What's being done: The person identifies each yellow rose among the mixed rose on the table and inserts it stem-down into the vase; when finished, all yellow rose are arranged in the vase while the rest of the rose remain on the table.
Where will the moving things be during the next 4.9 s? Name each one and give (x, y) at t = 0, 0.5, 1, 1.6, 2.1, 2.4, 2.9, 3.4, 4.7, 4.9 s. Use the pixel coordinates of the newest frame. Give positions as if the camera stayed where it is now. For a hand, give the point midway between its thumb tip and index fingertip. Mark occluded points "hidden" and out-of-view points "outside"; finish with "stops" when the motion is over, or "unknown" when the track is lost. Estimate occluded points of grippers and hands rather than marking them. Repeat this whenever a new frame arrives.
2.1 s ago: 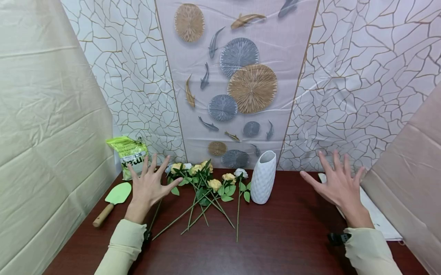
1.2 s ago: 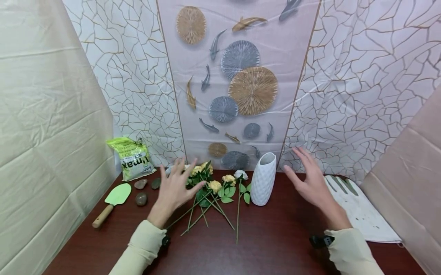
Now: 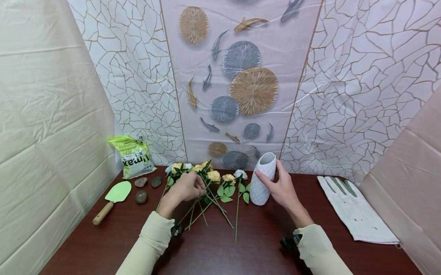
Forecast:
yellow rose: (214, 176) (210, 142) (212, 104) (231, 95) (271, 127) (270, 134) (267, 137) stops
left hand: (209, 190) (213, 160) (225, 126) (247, 117) (271, 145) (271, 152) (268, 152) (239, 162) (200, 181) (200, 176)

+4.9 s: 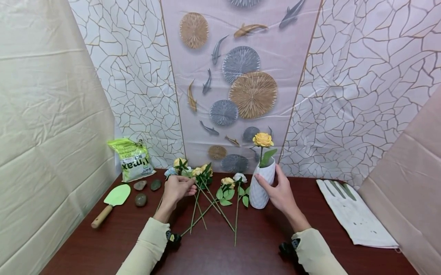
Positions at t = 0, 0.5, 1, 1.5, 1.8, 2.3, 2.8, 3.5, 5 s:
yellow rose: (180, 163) (179, 152) (189, 131) (193, 111) (202, 107) (223, 114) (247, 126) (255, 132) (256, 138)
left hand: (200, 179) (202, 170) (211, 157) (226, 137) (235, 134) (249, 144) (261, 156) (263, 151) (248, 167)

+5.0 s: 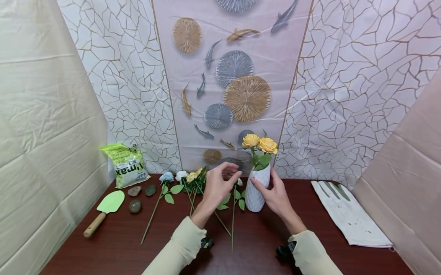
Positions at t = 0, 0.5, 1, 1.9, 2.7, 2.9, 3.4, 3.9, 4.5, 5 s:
yellow rose: (192, 176) (192, 176) (192, 177) (190, 167) (191, 139) (194, 130) (192, 110) (210, 113) (216, 126) (229, 124)
left hand: (244, 169) (210, 187) (209, 196) (211, 185) (211, 166) (216, 157) (220, 138) (234, 140) (239, 146) (249, 148)

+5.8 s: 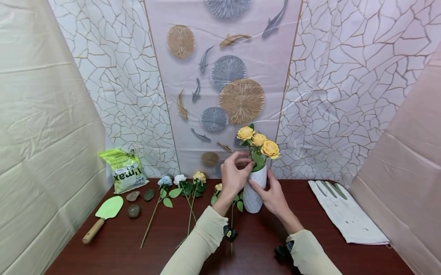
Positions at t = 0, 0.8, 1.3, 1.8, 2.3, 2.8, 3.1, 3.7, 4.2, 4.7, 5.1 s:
yellow rose: (245, 134) (252, 134) (247, 135) (240, 144) stops
yellow rose: (199, 177) (199, 177) (199, 177) (199, 177) (199, 177) (199, 177) (197, 178) (203, 173) (202, 149) (201, 129) (185, 113)
left hand: (256, 157) (260, 157) (255, 158) (232, 170) (202, 184) (199, 195) (199, 196) (203, 189) (206, 175) (212, 160) (214, 143)

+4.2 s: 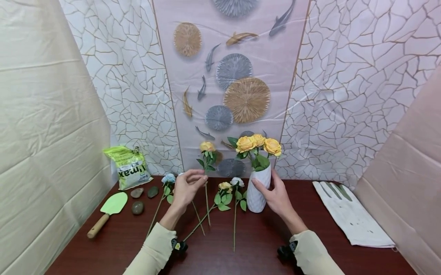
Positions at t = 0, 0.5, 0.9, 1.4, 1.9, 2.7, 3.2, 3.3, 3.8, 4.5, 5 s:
yellow rose: (207, 147) (208, 127) (193, 111) (195, 116) (210, 130) (241, 141) (242, 145) (240, 144) (243, 137) (245, 140) (244, 144)
left hand: (210, 174) (216, 159) (219, 142) (228, 141) (238, 150) (256, 164) (255, 158) (255, 157) (257, 155) (254, 159) (233, 169)

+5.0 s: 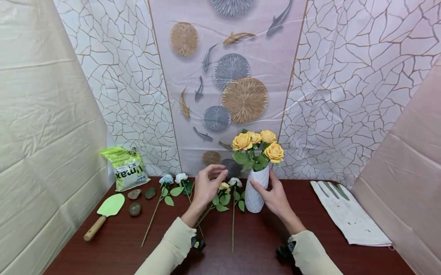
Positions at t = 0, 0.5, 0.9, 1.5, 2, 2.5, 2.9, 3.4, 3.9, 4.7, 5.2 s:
yellow rose: (224, 187) (224, 187) (223, 188) (217, 180) (205, 156) (203, 137) (205, 123) (197, 107) (236, 118) (260, 143) (265, 152)
left hand: (231, 169) (217, 199) (218, 203) (219, 200) (216, 180) (215, 165) (221, 156) (231, 139) (253, 145) (263, 164) (266, 162)

